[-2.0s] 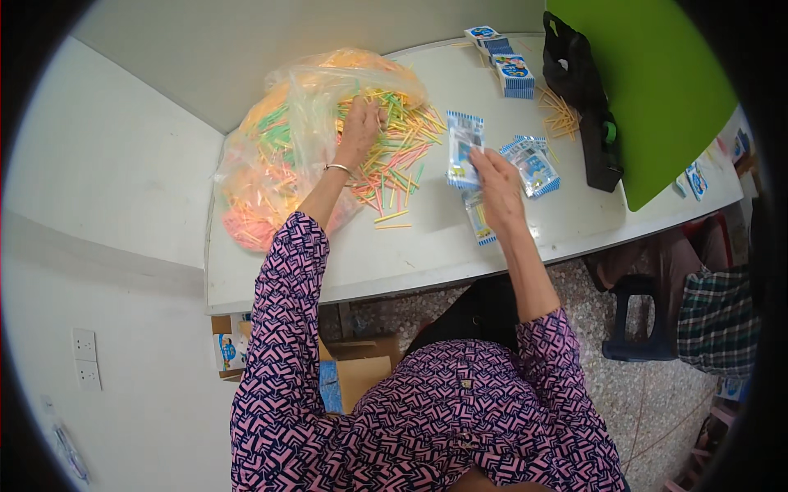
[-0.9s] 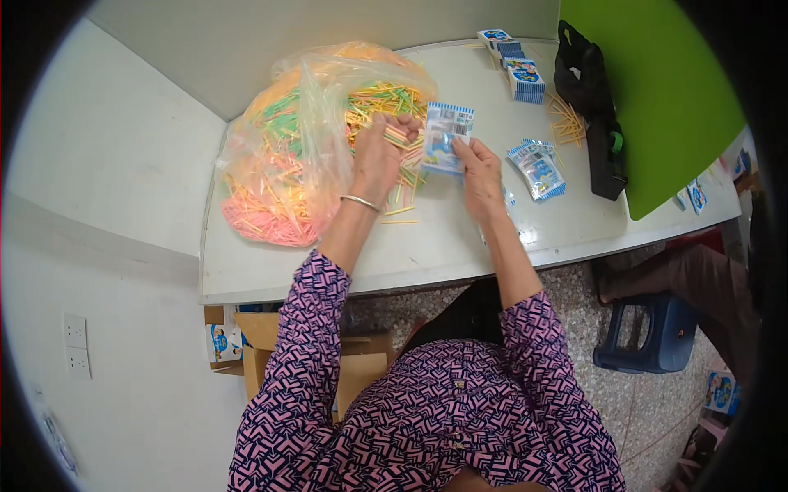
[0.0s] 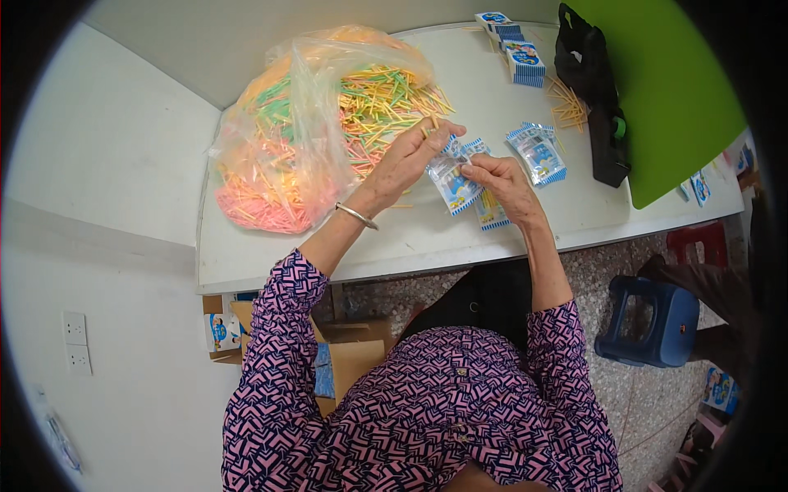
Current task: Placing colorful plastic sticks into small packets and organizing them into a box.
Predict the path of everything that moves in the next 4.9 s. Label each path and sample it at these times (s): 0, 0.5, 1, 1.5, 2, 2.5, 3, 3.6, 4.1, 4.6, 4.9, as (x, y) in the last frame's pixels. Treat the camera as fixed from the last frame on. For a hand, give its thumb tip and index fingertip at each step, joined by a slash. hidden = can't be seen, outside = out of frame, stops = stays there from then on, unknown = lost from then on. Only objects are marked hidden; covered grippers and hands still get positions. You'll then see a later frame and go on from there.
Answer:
blue and white striped packet: (452, 176) (483, 151) (483, 154) (446, 164) (438, 165) (441, 163) (436, 157) (484, 171) (504, 176) (518, 180) (517, 179)
bunch of colorful plastic sticks: hidden hidden (417, 160) (370, 90) (368, 87) (418, 129) hidden hidden hidden hidden hidden
left hand: (443, 126)/(458, 134) (395, 166)/(403, 148) (400, 166)/(401, 161) (394, 96)/(390, 107) (399, 92)/(398, 99) (427, 125)/(428, 133) (402, 97)/(408, 94) (471, 153)/(481, 128) (478, 162)/(489, 133) (491, 174)/(495, 141) (492, 171)/(493, 135)
right hand: (465, 172)/(461, 182) (497, 154)/(487, 154) (496, 157)/(490, 163) (463, 163)/(460, 171) (455, 166)/(452, 176) (453, 163)/(450, 175) (451, 156)/(445, 165) (481, 163)/(471, 162) (486, 179)/(477, 177) (501, 187)/(497, 188) (507, 186)/(502, 183)

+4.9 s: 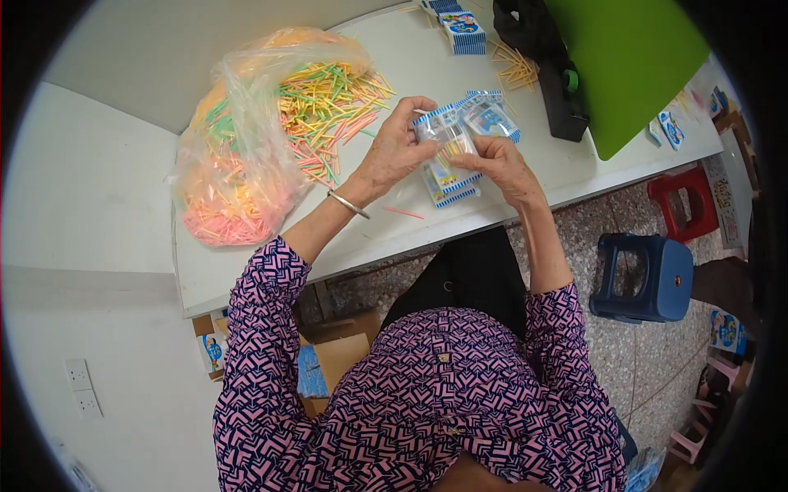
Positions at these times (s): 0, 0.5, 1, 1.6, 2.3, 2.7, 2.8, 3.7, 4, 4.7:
blue and white striped packet: (447, 150) (405, 153) stops
blue and white striped packet: (490, 118) (484, 121) (473, 110) (422, 159) (413, 173) (452, 143) (456, 144) (444, 145) (427, 110) (381, 98)
bunch of colorful plastic sticks: hidden hidden hidden hidden hidden hidden hidden hidden (317, 91) (342, 120)
left hand: (437, 147)/(433, 110) (399, 219)/(405, 205) (418, 114)/(407, 95) (403, 146)/(405, 141) (378, 147)/(377, 141) (363, 131)/(351, 104) (363, 130)/(351, 105) (353, 113)/(354, 110) (325, 92)/(326, 96) (352, 109)/(355, 118)
right hand: (455, 159)/(452, 158) (498, 114)/(511, 108) (495, 108)/(499, 99) (426, 153)/(429, 150) (427, 161)/(432, 163) (467, 139)/(474, 152) (470, 139)/(476, 152) (461, 141)/(468, 153) (431, 118)/(423, 130) (382, 103)/(371, 106)

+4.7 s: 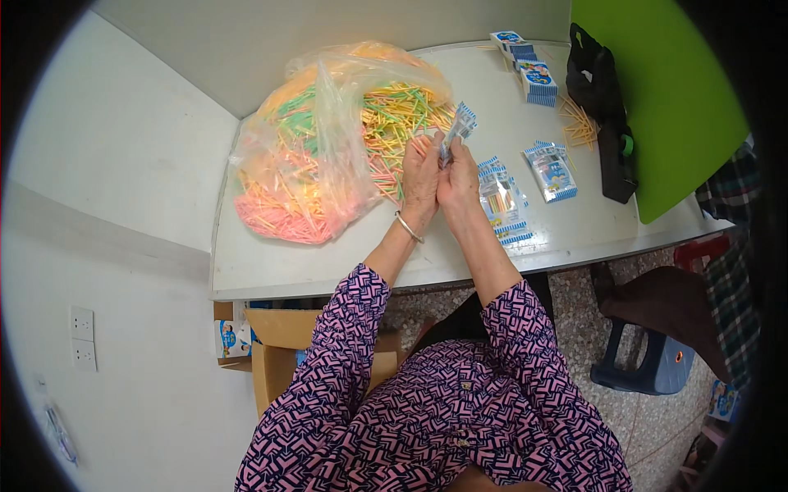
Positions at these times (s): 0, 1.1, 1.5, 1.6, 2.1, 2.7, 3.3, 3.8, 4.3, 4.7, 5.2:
blue and white striped packet: (458, 132) (463, 195) (470, 175) (476, 171) (483, 173) (477, 175) (461, 179) (466, 179) (458, 164) (460, 165) (472, 182)
bunch of colorful plastic sticks: (421, 145) (443, 145) hidden hidden hidden hidden hidden hidden hidden hidden hidden
bunch of colorful plastic sticks: hidden hidden hidden hidden hidden (403, 153) (436, 119) (446, 138) hidden hidden hidden
left hand: (433, 137)/(433, 146) (451, 143)/(467, 153) (409, 159)/(408, 157) (407, 208)/(398, 200) (393, 199)/(397, 188) (405, 162)/(398, 159) (449, 118)/(448, 120) (455, 143)/(459, 143) (456, 129)/(461, 126) (462, 154)/(467, 128) (481, 166)/(485, 141)
right hand: (458, 137)/(448, 138) (473, 191)/(471, 201) (482, 178)/(477, 188) (490, 171)/(484, 182) (498, 174)/(492, 185) (491, 177)/(487, 188) (477, 181)/(471, 182) (480, 181)/(473, 186) (472, 167)/(462, 171) (474, 165)/(461, 161) (475, 191)/(469, 190)

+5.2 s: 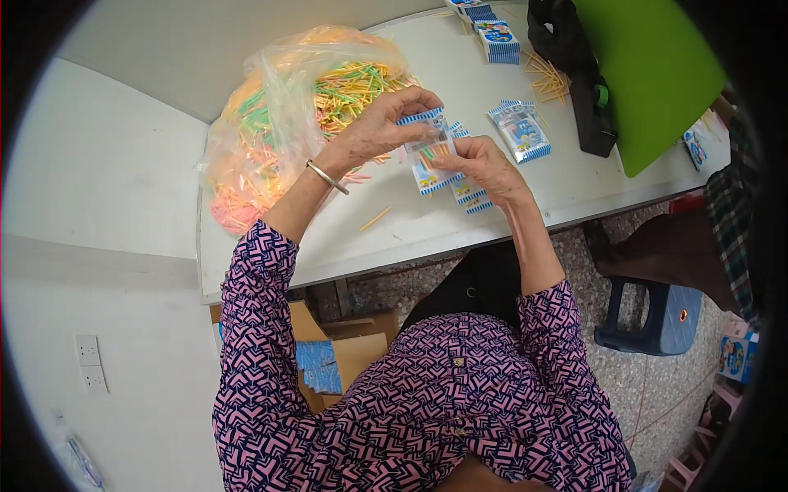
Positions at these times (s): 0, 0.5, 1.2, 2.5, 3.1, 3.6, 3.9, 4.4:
blue and white striped packet: (431, 151) (449, 153) (474, 171) (454, 139) stops
blue and white striped packet: (520, 132) (520, 132) (516, 128) (440, 180) stops
left hand: (436, 133)/(440, 106) (448, 145)/(450, 116) (463, 152)/(456, 123) (423, 157)/(423, 155) (418, 93)/(432, 82) (391, 107)/(404, 95) (392, 107)/(401, 95) (386, 108)/(388, 102)
right hand: (435, 160)/(431, 160) (447, 162)/(442, 162) (531, 124)/(537, 118) (451, 169)/(453, 173) (453, 173)/(467, 180) stops

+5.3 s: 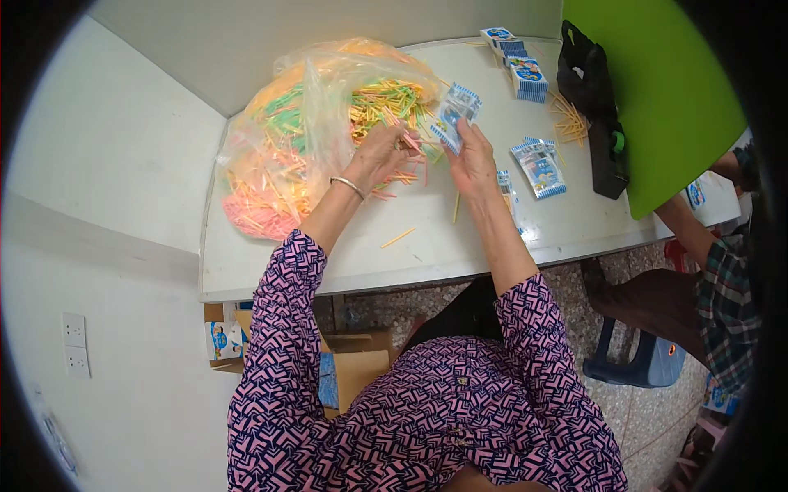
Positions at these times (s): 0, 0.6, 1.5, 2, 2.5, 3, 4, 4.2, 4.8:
blue and white striped packet: (456, 116) (431, 107) (466, 184) (468, 179) (463, 152) (517, 143) (511, 168) (491, 175) (476, 187)
bunch of colorful plastic sticks: (406, 138) (436, 168) (441, 120) (453, 142) hidden hidden hidden hidden hidden
bunch of green and yellow plastic sticks: hidden hidden hidden hidden hidden hidden (443, 131) (446, 114) (469, 136)
left hand: (406, 122)/(412, 127) (441, 156)/(448, 159) (451, 112)/(465, 138) (460, 134)/(464, 133) (460, 135)/(459, 115) (447, 198)/(458, 179) (442, 143)/(434, 140) (446, 111)/(443, 111) (469, 135)/(466, 109)
right hand: (462, 117)/(457, 113) (440, 105)/(433, 103) (477, 179)/(473, 187) (478, 175)/(471, 182) (472, 159)/(462, 155) (519, 153)/(511, 146) (514, 173)/(505, 175) (498, 179)/(490, 186) (486, 190)/(476, 197)

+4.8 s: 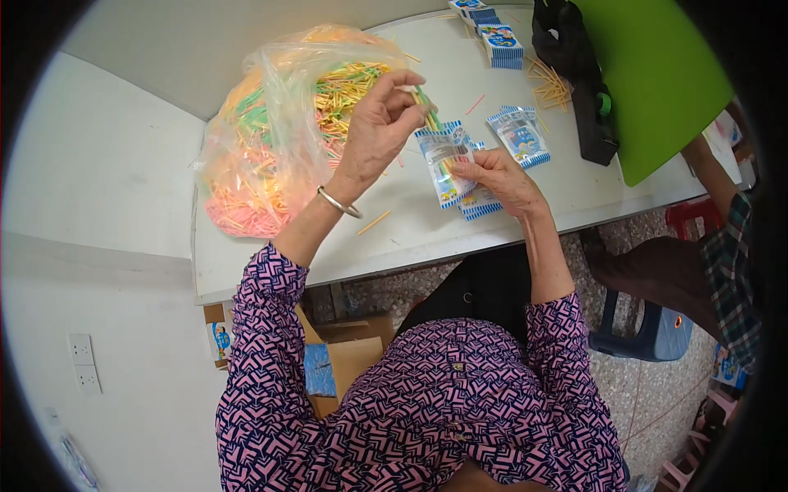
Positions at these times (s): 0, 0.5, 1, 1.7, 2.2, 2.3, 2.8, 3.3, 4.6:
blue and white striped packet: (447, 164) (452, 167) (477, 175) (462, 146) stops
blue and white striped packet: (520, 137) (520, 137) (525, 137) (484, 144) (421, 175) (421, 173) (428, 170) (422, 176) (440, 177)
left hand: (427, 109)/(421, 82) (447, 149)/(449, 141) (470, 161)/(466, 134) (481, 126)/(477, 118) (416, 148)/(416, 143) (414, 145)/(415, 143) (295, 112)/(301, 92) (313, 108)/(323, 94) (319, 100)/(321, 94)
right hand: (455, 166)/(448, 174) (456, 175)/(447, 174) (525, 133)/(540, 125) (502, 136)/(504, 123) (438, 161)/(442, 166) (440, 160)/(447, 168) (449, 164)/(457, 172) (445, 171)/(451, 177) (457, 173)/(458, 180)

